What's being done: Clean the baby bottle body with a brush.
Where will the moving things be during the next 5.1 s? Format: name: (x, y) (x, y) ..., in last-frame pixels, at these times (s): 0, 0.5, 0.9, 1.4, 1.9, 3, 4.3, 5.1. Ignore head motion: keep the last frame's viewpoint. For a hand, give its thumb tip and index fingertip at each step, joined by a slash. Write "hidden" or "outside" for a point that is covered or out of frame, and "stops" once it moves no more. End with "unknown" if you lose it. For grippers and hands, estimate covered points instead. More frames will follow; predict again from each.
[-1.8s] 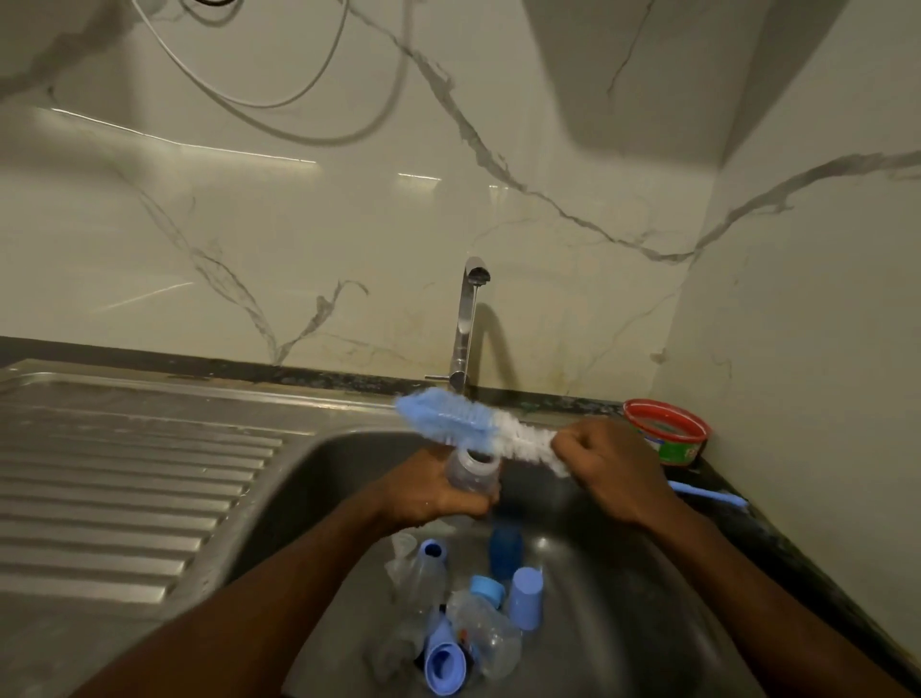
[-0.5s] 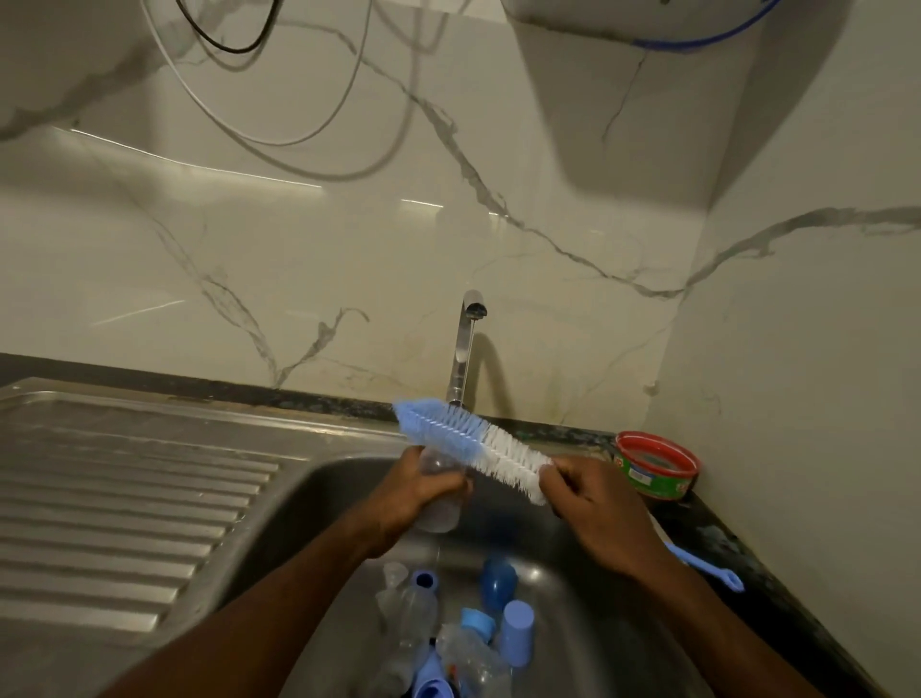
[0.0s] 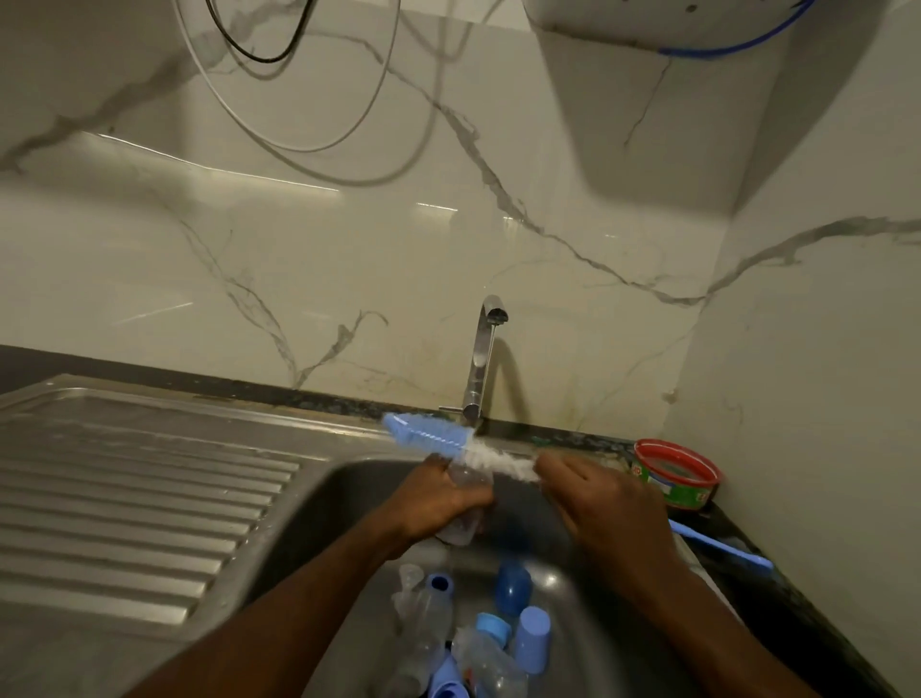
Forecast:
small clear baby bottle body: (462, 507) (463, 473) (469, 475) (458, 498) (450, 473) (466, 482) (460, 465) (478, 466)
blue and white bottle brush: (524, 468) (545, 459) (549, 470) (542, 480) (590, 463) (608, 484) (568, 491) (567, 492)
left hand: (491, 484)/(483, 468) (500, 475)/(483, 441) (504, 485)/(481, 429) (486, 481)/(479, 474) (471, 489)/(444, 456) (458, 501)/(478, 450) (464, 483)/(467, 430) (477, 491)/(477, 434)
right hand: (523, 500)/(533, 472) (561, 473)/(557, 453) (555, 470)/(558, 492) (552, 482)/(560, 492) (601, 466)/(612, 456) (613, 476)/(632, 481) (569, 484)/(580, 492) (570, 485)/(585, 494)

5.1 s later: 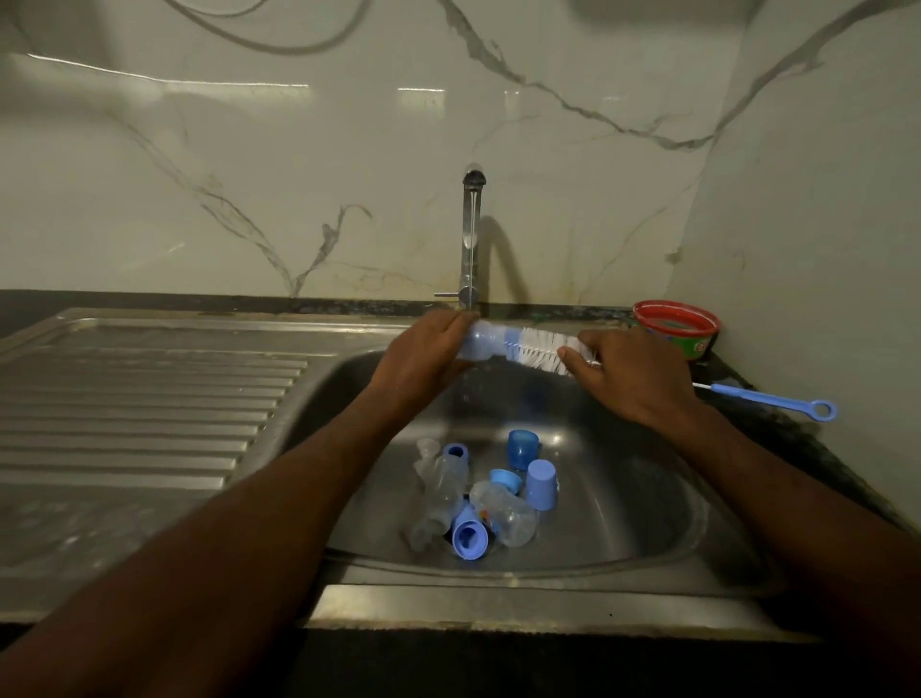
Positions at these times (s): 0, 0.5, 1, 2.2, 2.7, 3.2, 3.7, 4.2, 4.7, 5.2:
small clear baby bottle body: (473, 341) (474, 359) (487, 362) (481, 364) (476, 350) (465, 339) (481, 363) (474, 344) (465, 337) (486, 363)
blue and white bottle brush: (561, 354) (550, 366) (554, 367) (551, 370) (549, 358) (554, 357) (544, 367) (550, 354) (556, 357) (556, 368)
left hand: (475, 364)/(469, 312) (481, 373)/(487, 321) (484, 382)/(493, 328) (481, 386)/(493, 335) (477, 372)/(481, 318) (473, 355)/(473, 303) (479, 380)/(491, 325) (475, 363)/(478, 311) (461, 356)/(464, 307) (484, 379)/(495, 329)
right hand: (563, 345)/(579, 354) (547, 356)/(564, 365) (553, 358)/(570, 363) (546, 360)/(564, 361) (546, 351)/(566, 349) (549, 356)/(564, 336) (540, 367)/(551, 346) (546, 358)/(556, 344) (547, 359)/(560, 346) (549, 367)/(559, 350)

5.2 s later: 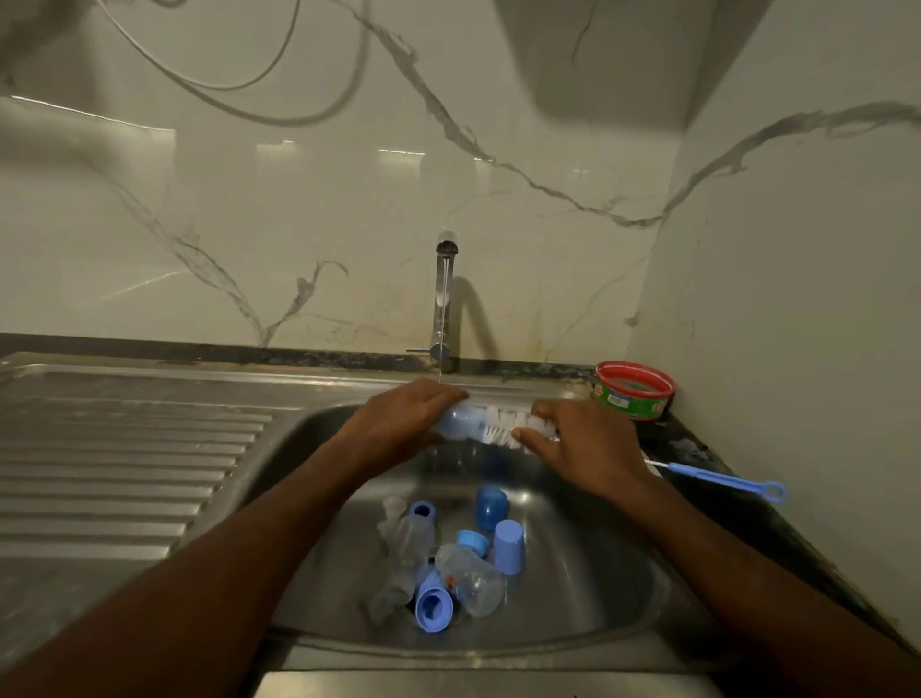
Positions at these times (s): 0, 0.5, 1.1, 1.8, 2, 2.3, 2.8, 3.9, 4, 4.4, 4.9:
small clear baby bottle body: (455, 420) (455, 431) (453, 420) (455, 408) (464, 411) (442, 422) (438, 440) (456, 418) (438, 415) (462, 424) (464, 436)
blue and white bottle brush: (522, 427) (515, 433) (507, 413) (513, 405) (525, 410) (499, 420) (504, 442) (523, 414) (506, 426) (527, 417) (526, 427)
left hand: (452, 437)/(464, 387) (453, 440)/(461, 396) (476, 458)/(462, 382) (475, 446)/(463, 371) (468, 435)/(475, 380) (468, 447)/(457, 370) (457, 468)/(456, 400) (462, 438)/(459, 389) (453, 437)/(441, 377) (467, 446)/(470, 395) (467, 456)/(471, 407)
right hand: (515, 427)/(526, 409) (508, 431)/(514, 415) (506, 418)/(512, 408) (509, 409)/(514, 393) (522, 410)/(532, 399) (500, 428)/(506, 419) (501, 440)/(510, 436) (519, 410)/(528, 403) (500, 425)/(505, 427) (523, 411)/(533, 407) (522, 423)/(531, 418)

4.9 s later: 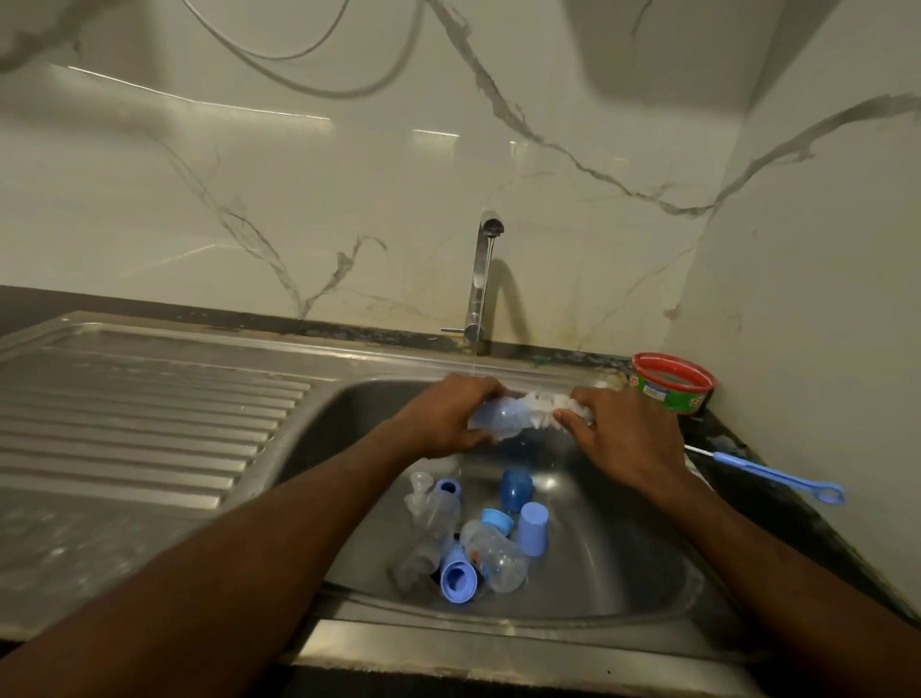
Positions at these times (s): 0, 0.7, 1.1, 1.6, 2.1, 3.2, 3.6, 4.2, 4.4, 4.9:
small clear baby bottle body: (497, 417) (463, 397) (494, 422) (475, 409) (472, 417) (423, 422) (438, 429) (471, 416) (464, 403) (473, 398)
blue and white bottle brush: (561, 412) (551, 409) (553, 430) (538, 413) (533, 420) (600, 421) (585, 438) (568, 452) (566, 456) (546, 471)
left hand: (499, 437)/(505, 389) (470, 410)/(476, 368) (491, 438)/(511, 394) (494, 441)/(495, 370) (490, 445)/(495, 364) (412, 418)/(439, 393) (432, 419)/(456, 402) (482, 424)/(465, 402) (476, 410)/(454, 391) (487, 405)/(463, 374)
right hand: (557, 407)/(566, 403) (543, 404)/(553, 405) (547, 418)/(555, 410) (538, 412)/(542, 411) (527, 418)/(530, 417) (601, 411)/(620, 412) (580, 426)/(598, 419) (563, 438)/(579, 430) (560, 443)/(578, 435) (538, 467)/(557, 458)

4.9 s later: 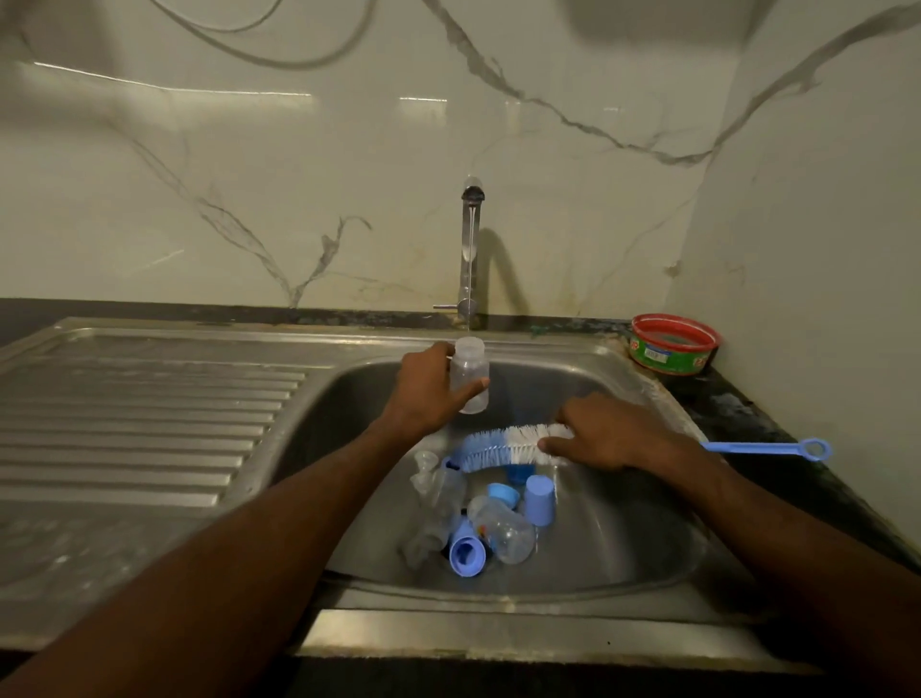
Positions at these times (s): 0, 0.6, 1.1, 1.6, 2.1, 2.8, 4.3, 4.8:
small clear baby bottle body: (469, 376) (468, 373) (466, 368) (459, 393) (461, 394) (471, 390) (466, 370) (461, 371)
blue and white bottle brush: (547, 443) (542, 457) (543, 460) (542, 464) (543, 466) stops
left hand: (484, 382)/(458, 352) (485, 373)/(456, 351) (482, 373)/(450, 351) (473, 383)/(446, 361) (473, 391)/(452, 367) (459, 400)/(495, 378) (479, 375)/(448, 350) (474, 377)/(445, 354)
right hand: (539, 440)/(558, 429) (535, 454)/(548, 440) (533, 458)/(548, 445) (534, 462)/(548, 452) stops

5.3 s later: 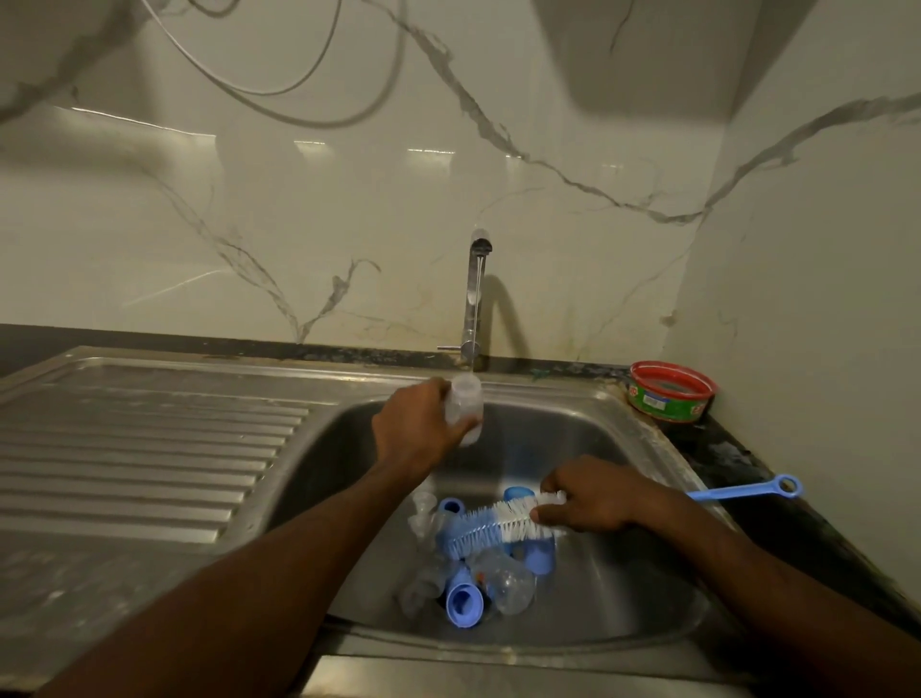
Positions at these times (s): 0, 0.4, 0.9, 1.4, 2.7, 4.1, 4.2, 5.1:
small clear baby bottle body: (463, 409) (465, 436) (467, 448) (455, 440) (418, 435) outside outside outside
blue and white bottle brush: (538, 515) (539, 515) (557, 497) (573, 456) (555, 433) outside outside (70, 370)
left hand: (476, 419)/(451, 397) (478, 429)/(455, 414) (476, 465)/(466, 407) (470, 442)/(444, 406) (430, 445)/(408, 401) outside outside outside
right hand: (532, 509)/(545, 499) (531, 511)/(543, 498) (551, 489)/(563, 472) (563, 446)/(587, 434) (554, 427)/(565, 425) outside/(21, 389) outside/(27, 388) (64, 364)/(112, 367)

